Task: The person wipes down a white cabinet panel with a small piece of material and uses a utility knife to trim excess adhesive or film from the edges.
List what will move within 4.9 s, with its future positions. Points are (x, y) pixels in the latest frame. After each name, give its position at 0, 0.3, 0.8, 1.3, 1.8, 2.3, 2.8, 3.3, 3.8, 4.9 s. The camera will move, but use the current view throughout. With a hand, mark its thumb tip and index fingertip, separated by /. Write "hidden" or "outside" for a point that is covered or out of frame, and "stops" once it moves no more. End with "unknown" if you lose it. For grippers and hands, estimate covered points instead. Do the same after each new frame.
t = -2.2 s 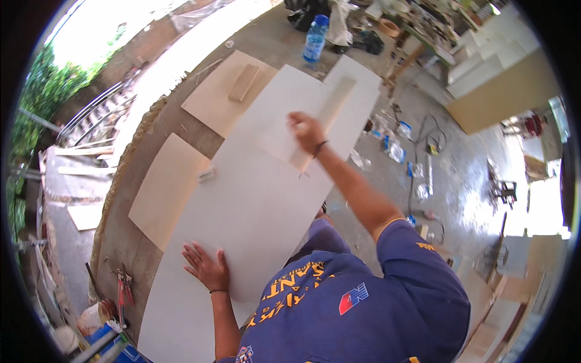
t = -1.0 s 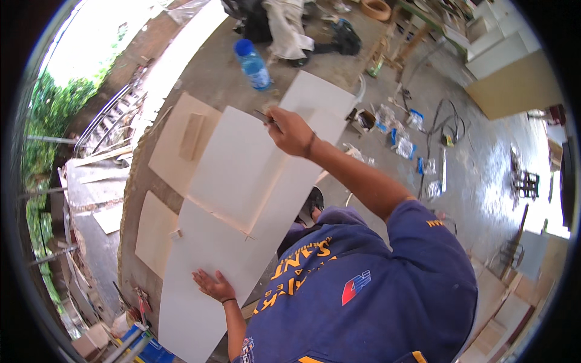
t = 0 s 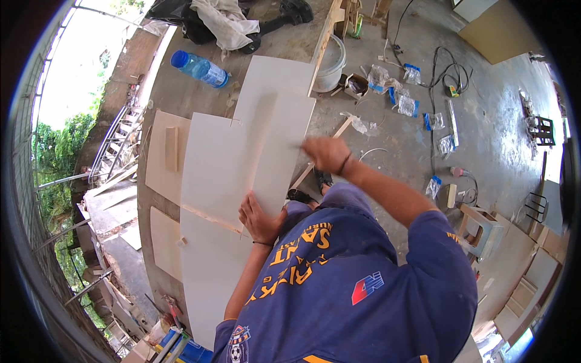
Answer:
utility knife: (300, 146) (320, 92) (328, 91) (309, 124) (313, 116) (324, 91) (309, 116) (323, 84) (310, 116) (312, 104)
right hand: (307, 150)/(307, 146) (326, 103)/(328, 101) (331, 101)/(329, 97) (318, 129)/(316, 125) (317, 120)/(317, 118) (330, 98)/(331, 96) (319, 117)/(320, 115) (327, 91)/(330, 89) (323, 113)/(326, 112) (321, 112)/(325, 108)

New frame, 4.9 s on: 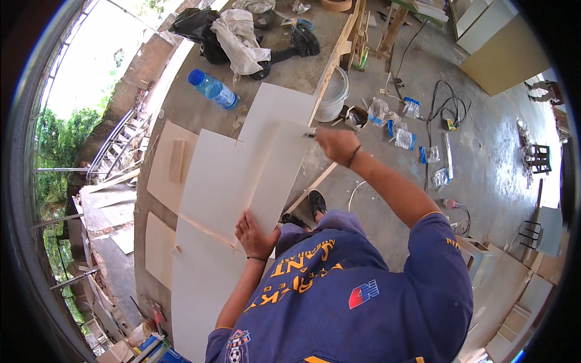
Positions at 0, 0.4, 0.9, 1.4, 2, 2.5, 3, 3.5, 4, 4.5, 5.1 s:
utility knife: (310, 134) (315, 129) (313, 132) (309, 136) (338, 125) (384, 166) (349, 151) (317, 138) (310, 138) (266, 263) (260, 275)
left hand: (276, 227)/(246, 210) (276, 228)/(247, 210) (276, 227)/(248, 208) (274, 228)/(246, 210) (292, 209)/(287, 185) (316, 159)/(322, 140) (243, 244)/(232, 229) (224, 248)/(206, 239) stops
right hand: (319, 142)/(322, 139) (320, 134)/(326, 134) (321, 141)/(319, 137) (317, 140)/(321, 137) (343, 132)/(344, 133) (380, 172)/(380, 164) (346, 152)/(344, 145) (322, 147)/(312, 140) (319, 147)/(314, 141) (281, 264)/(267, 261) (277, 259)/(265, 255)

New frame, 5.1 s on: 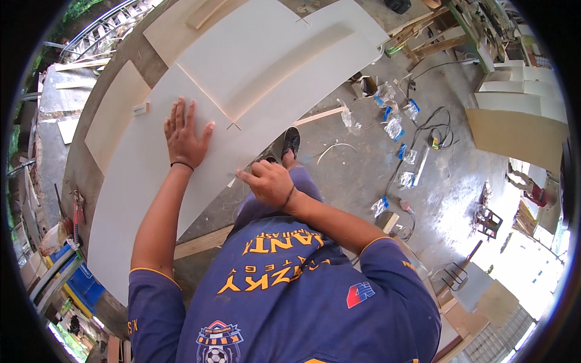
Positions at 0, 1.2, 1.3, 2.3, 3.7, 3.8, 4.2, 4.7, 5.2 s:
utility knife: (239, 175) (247, 165) (245, 167) (277, 130) (371, 122) (376, 89) (299, 104) (328, 87) (334, 82)
left hand: (209, 124)/(193, 101) (209, 123)/(193, 101) (209, 123)/(194, 100) (205, 117)/(194, 100) (299, 122)/(314, 101) (280, 140)/(295, 118) (197, 195)/(189, 179) (180, 225)/(156, 215) (185, 222)/(158, 211)
right hand: (269, 162)/(258, 152) (278, 156)/(263, 145) (273, 163)/(257, 152) (290, 140)/(273, 128) (361, 126)/(365, 120) (371, 96)/(373, 87) (304, 114)/(295, 101) (328, 102)/(323, 80) (330, 97)/(325, 78)

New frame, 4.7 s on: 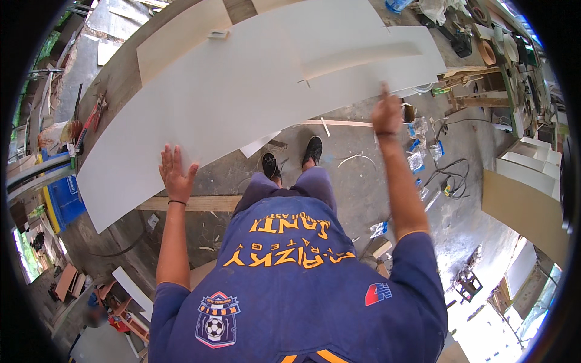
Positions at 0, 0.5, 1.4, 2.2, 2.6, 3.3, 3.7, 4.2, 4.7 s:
utility knife: (384, 89) (391, 87) (236, 144) (358, 96) (323, 101) (288, 114) (332, 99) (332, 98) (291, 113)
left hand: (198, 164)/(177, 146) (204, 163)/(181, 142) (178, 159)/(174, 144) (172, 150)/(167, 136) (171, 153)/(166, 138) (173, 152)/(169, 137) stops
right hand: (379, 102)/(383, 82) (384, 98)/(385, 80) (251, 152)/(239, 139) (355, 109)/(354, 88) (321, 117)/(319, 98) (296, 127)/(283, 110) (330, 116)/(326, 94) (322, 118)/(317, 99) (295, 127)/(288, 108)

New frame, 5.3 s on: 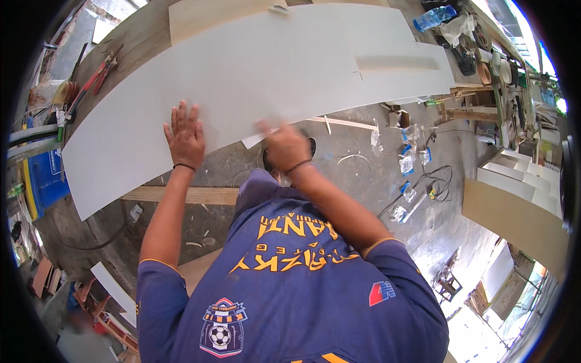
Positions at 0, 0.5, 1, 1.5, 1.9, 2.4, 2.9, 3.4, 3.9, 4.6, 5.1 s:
utility knife: (261, 128) (271, 120) (396, 142) (436, 90) (340, 97) (365, 95) (392, 100) (352, 102) (259, 122) (311, 111) (250, 128)
left hand: (198, 123)/(196, 105) (195, 123)/(193, 104) (328, 124)/(329, 98) (269, 145)/(274, 121) (255, 156)/(255, 126) (248, 151)/(260, 130) (194, 150)/(196, 123) (180, 130)/(181, 108) (139, 134)/(129, 118) unknown
right hand: (277, 139)/(264, 123) (286, 135)/(274, 117) (396, 135)/(399, 132) (430, 96)/(433, 87) (347, 112)/(339, 96) (364, 109)/(364, 90) (388, 108)/(393, 92) (348, 115)/(348, 97) (267, 139)/(258, 121) (312, 123)/(306, 104) (261, 141)/(249, 123)

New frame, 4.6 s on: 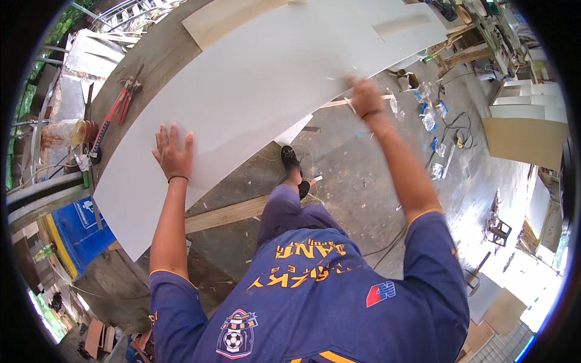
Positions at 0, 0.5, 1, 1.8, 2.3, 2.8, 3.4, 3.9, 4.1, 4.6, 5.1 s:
utility knife: (350, 81) (304, 108) (321, 95) (268, 133) (239, 158) (214, 195) (209, 192) (203, 197) (308, 106) (300, 114) (215, 191)
right hand: (355, 91)/(344, 76) (317, 118)/(301, 104) (332, 105)/(318, 92) (286, 141)/(268, 131) (254, 164)/(240, 157) (235, 185)/(220, 179) (230, 191)/(214, 183) (222, 199)/(205, 189) (312, 122)/(305, 106) (303, 128)/(299, 114) (223, 200)/(210, 189)

